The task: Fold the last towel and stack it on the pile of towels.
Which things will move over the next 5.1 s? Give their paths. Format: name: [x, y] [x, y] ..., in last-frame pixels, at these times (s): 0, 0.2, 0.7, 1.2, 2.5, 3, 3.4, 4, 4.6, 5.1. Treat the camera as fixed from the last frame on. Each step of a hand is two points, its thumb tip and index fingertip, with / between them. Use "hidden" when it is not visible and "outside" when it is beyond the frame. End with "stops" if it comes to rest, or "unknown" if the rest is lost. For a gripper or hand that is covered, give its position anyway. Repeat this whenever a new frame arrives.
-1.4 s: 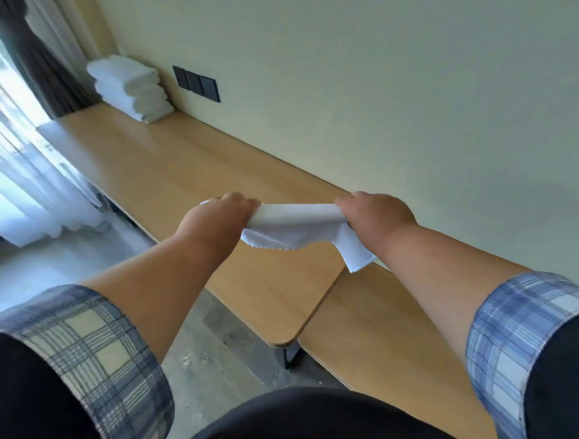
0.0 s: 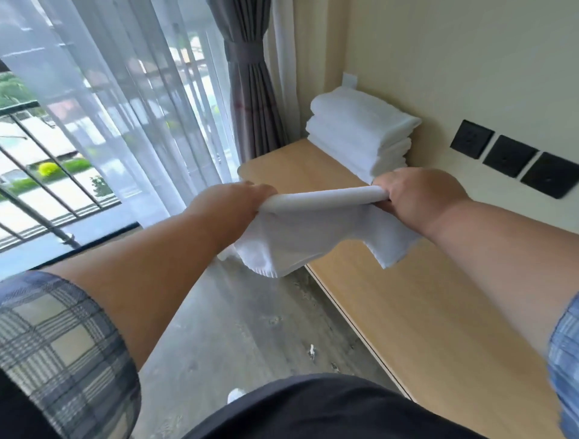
white folded towel: [317, 217] [301, 173] [323, 117] [360, 67] [367, 104] [363, 100] [361, 101] [363, 102] [358, 103] [356, 97]
left hand: [247, 213]/[272, 200] [258, 159]/[268, 159] [294, 97]/[292, 99] [330, 50]/[326, 40] [337, 83]/[332, 91] [336, 89]/[325, 100] [341, 79]/[344, 83] [348, 84]/[349, 74] [343, 85]/[345, 70] [346, 106]/[362, 100]
right hand: [373, 198]/[386, 198] [357, 163]/[369, 165] [359, 109]/[380, 113] [403, 68]/[415, 64] [407, 113]/[414, 120] [354, 94]/[373, 86] [333, 107]/[349, 90] [331, 103]/[347, 90] [380, 126]/[389, 119] [382, 129]/[393, 123]

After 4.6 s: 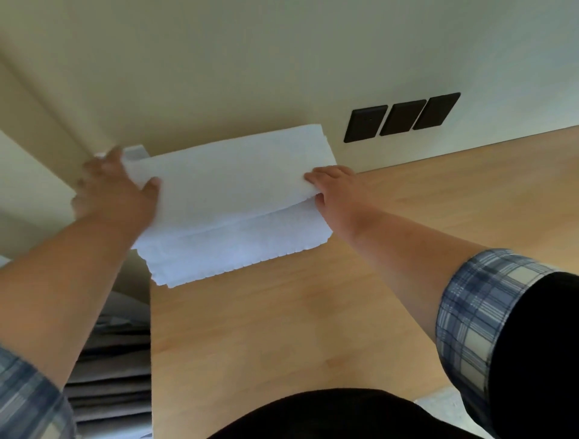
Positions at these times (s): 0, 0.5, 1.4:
left hand: [156, 177]/[114, 150] [236, 207]/[246, 177] [243, 195]/[231, 168]
right hand: [320, 189]/[308, 170] [336, 192]/[326, 172] [318, 172]/[326, 166]

